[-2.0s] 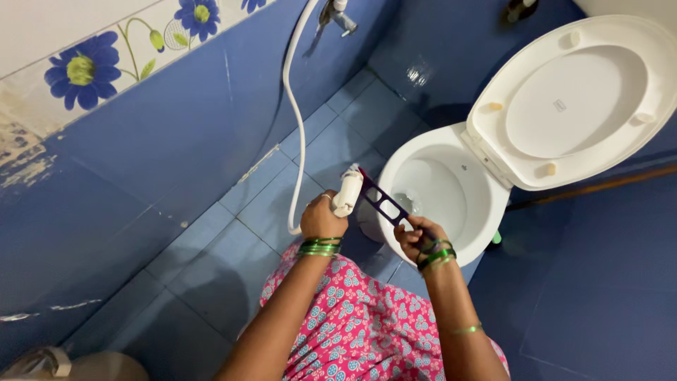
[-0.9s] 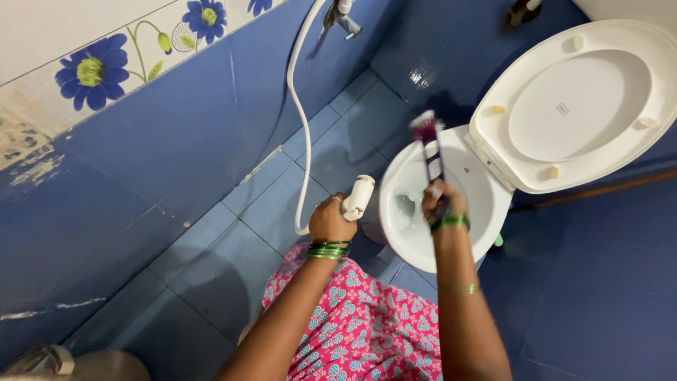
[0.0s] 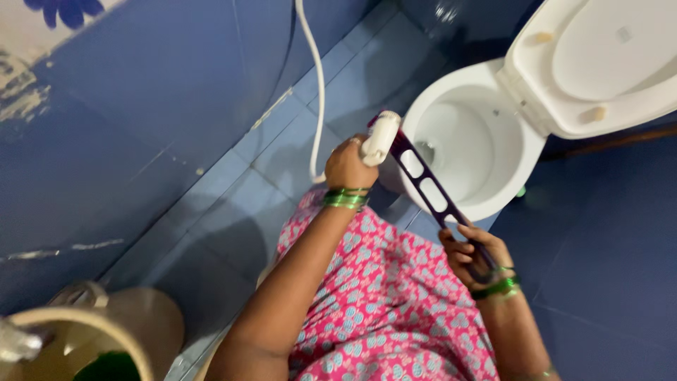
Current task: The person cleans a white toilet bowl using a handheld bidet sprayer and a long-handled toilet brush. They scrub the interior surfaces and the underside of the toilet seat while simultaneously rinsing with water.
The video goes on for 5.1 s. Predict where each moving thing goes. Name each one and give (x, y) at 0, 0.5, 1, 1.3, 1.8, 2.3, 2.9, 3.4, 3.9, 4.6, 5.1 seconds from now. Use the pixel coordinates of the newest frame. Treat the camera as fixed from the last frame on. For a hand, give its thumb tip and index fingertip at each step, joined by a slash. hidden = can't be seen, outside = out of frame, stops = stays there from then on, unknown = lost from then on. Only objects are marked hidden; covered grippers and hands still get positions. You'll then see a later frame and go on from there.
white bidet sprayer with hose: (379, 139) (384, 145) (376, 138) (379, 148) (448, 192) (429, 193) (430, 192) (435, 191) (439, 194) (441, 188) (444, 187)
purple long-handled toilet brush: (427, 188) (445, 241) (542, 281) (538, 259) (503, 218) (537, 211) (550, 209) (541, 198) (534, 226) (525, 244) (498, 265)
left hand: (373, 151)/(367, 140) (379, 159)/(373, 147) (382, 153)/(369, 144) (388, 164)/(374, 152) (438, 198)/(443, 182) (423, 199)/(427, 185) (428, 197)/(429, 184) (427, 199)/(433, 184) (429, 202)/(435, 187) (436, 197)/(437, 184) (449, 194)/(439, 183)
right hand: (465, 229)/(450, 217) (486, 278)/(474, 265) (545, 298)/(539, 298) (524, 274)/(527, 271) (490, 227)/(469, 229) (503, 236)/(517, 222) (516, 241)/(529, 220) (524, 225)/(531, 204) (523, 255)/(528, 231) (519, 267)/(524, 250) (475, 289)/(489, 266)

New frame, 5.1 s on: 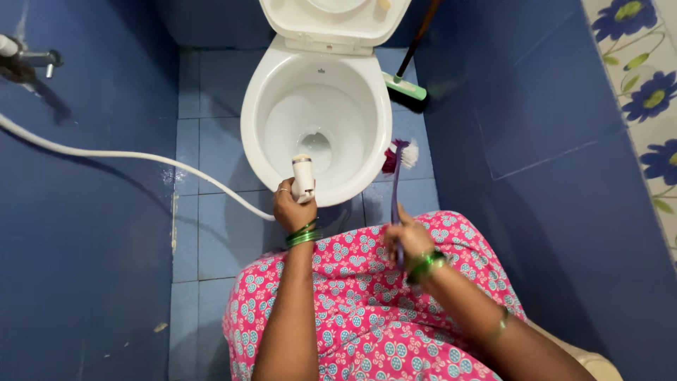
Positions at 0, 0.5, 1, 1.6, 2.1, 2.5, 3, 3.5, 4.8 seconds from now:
purple long-handled toilet brush: (396, 201) (391, 214) (406, 164) (408, 115) (408, 111) (418, 119) (413, 108) (417, 141) (414, 142)
right hand: (387, 239)/(395, 205) (387, 240)/(386, 221) (399, 203)/(405, 176) (411, 143)/(408, 117) (422, 133)/(412, 112) (429, 161)/(427, 131) (421, 148)/(420, 118) (424, 172)/(421, 144) (406, 170)/(406, 146)

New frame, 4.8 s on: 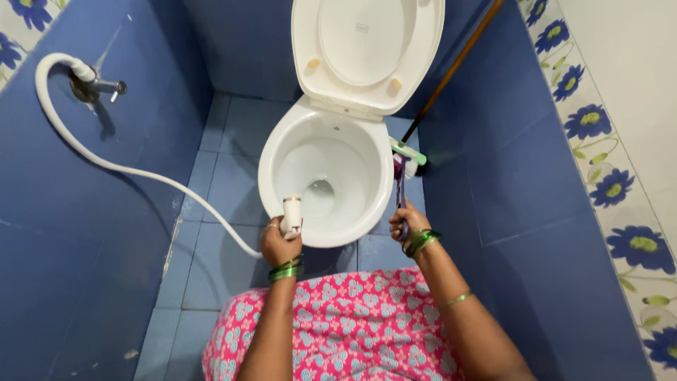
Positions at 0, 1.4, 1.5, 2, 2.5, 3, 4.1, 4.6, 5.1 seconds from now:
white bidet sprayer with hose: (292, 216) (309, 219) (312, 222) (288, 222) (309, 258) (330, 265) (385, 221) (355, 214) (283, 223)
purple long-handled toilet brush: (402, 193) (388, 163) (385, 156) (408, 202) (432, 197) (432, 201) (436, 198) (426, 190) (400, 183)
left hand: (299, 221)/(286, 218) (306, 231)/(299, 219) (306, 234)/(299, 221) (291, 233)/(280, 230) (295, 265)/(294, 260) (316, 265)/(315, 267) (374, 218)/(371, 220) (342, 215)/(340, 216) (281, 236)/(273, 233)
right hand: (393, 218)/(395, 195) (373, 219)/(383, 188) (375, 202)/(384, 173) (390, 239)/(396, 221) (403, 238)/(409, 223) (402, 236)/(409, 219) (401, 225)/(409, 213) (395, 226)/(401, 211) (382, 237)/(385, 212)

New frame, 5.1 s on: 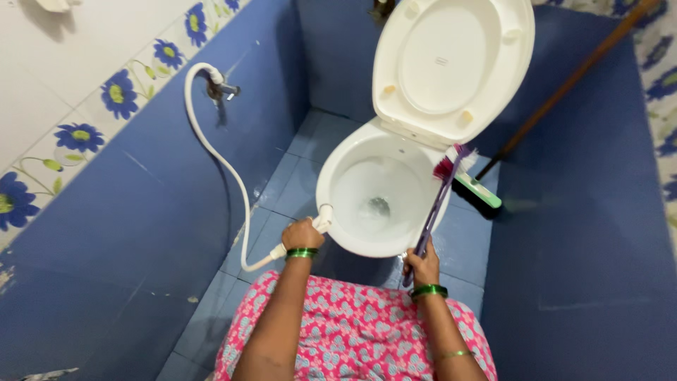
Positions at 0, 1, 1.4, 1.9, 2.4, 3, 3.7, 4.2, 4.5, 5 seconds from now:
white bidet sprayer with hose: (323, 220) (344, 214) (340, 211) (334, 206) stops
purple long-handled toilet brush: (437, 208) (455, 197) (438, 201) (406, 174) (381, 182) (417, 189) (439, 192) (407, 188) (403, 186) (466, 209)
left hand: (318, 231)/(312, 227) (341, 224)/(335, 213) (341, 221)/(331, 209) (335, 217)/(325, 205) stops
right hand: (407, 255)/(417, 233) (405, 265)/(438, 242) (415, 268)/(433, 238) (411, 253)/(415, 219) (380, 254)/(383, 221) (398, 260)/(410, 231) (416, 266)/(431, 240) (382, 258)/(397, 228) (378, 253)/(393, 224) (496, 279)/(494, 250)

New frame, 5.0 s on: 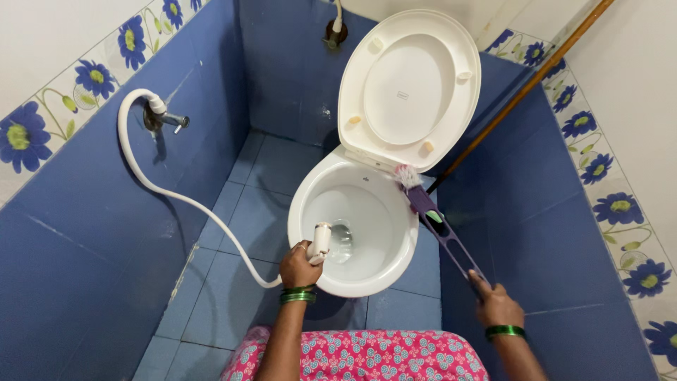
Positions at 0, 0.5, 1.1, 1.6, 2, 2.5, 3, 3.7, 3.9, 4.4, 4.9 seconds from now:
white bidet sprayer with hose: (319, 242) (321, 242) (321, 241) (319, 242) (317, 243) (313, 240) (300, 239) (277, 233) (277, 234) (280, 235) (284, 234)
purple long-handled toilet brush: (444, 233) (450, 229) (437, 217) (440, 216) (438, 216) (401, 207) (373, 195) (354, 224) (360, 208) (344, 219) (340, 226)
left hand: (324, 252)/(312, 245) (323, 254)/(310, 240) (323, 253)/(313, 243) (324, 252)/(311, 245) (320, 253)/(308, 244) (315, 251)/(303, 242) (307, 243)/(295, 243) (289, 235)/(277, 239) (290, 237)/(278, 240) (294, 237)/(278, 241) (297, 237)/(281, 239)
right hand: (480, 299)/(475, 271) (490, 289)/(489, 270) (477, 269)/(475, 248) (479, 265)/(478, 247) (478, 267)/(478, 250) (441, 255)/(444, 232) (401, 245)/(409, 224) (400, 269)/(403, 247) (394, 263)/(400, 242) (383, 268)/(387, 245) (388, 274)/(391, 249)

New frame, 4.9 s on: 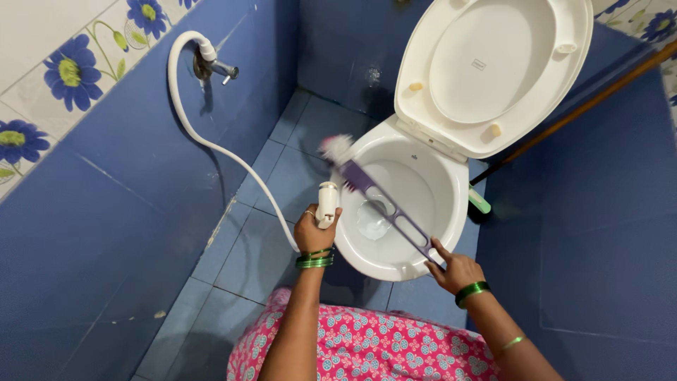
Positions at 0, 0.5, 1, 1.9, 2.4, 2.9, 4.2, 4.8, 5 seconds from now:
purple long-handled toilet brush: (383, 204) (382, 208) (387, 202) (463, 181) (456, 175) (491, 85) (515, 168) (512, 173) (469, 203)
right hand: (428, 262)/(434, 237) (427, 261)/(432, 236) (427, 259)/(435, 235) (485, 251)/(505, 227) (471, 241)/(490, 219) (534, 150)/(553, 121) (482, 232)/(505, 229) (474, 230)/(495, 231) (433, 257)/(449, 260)

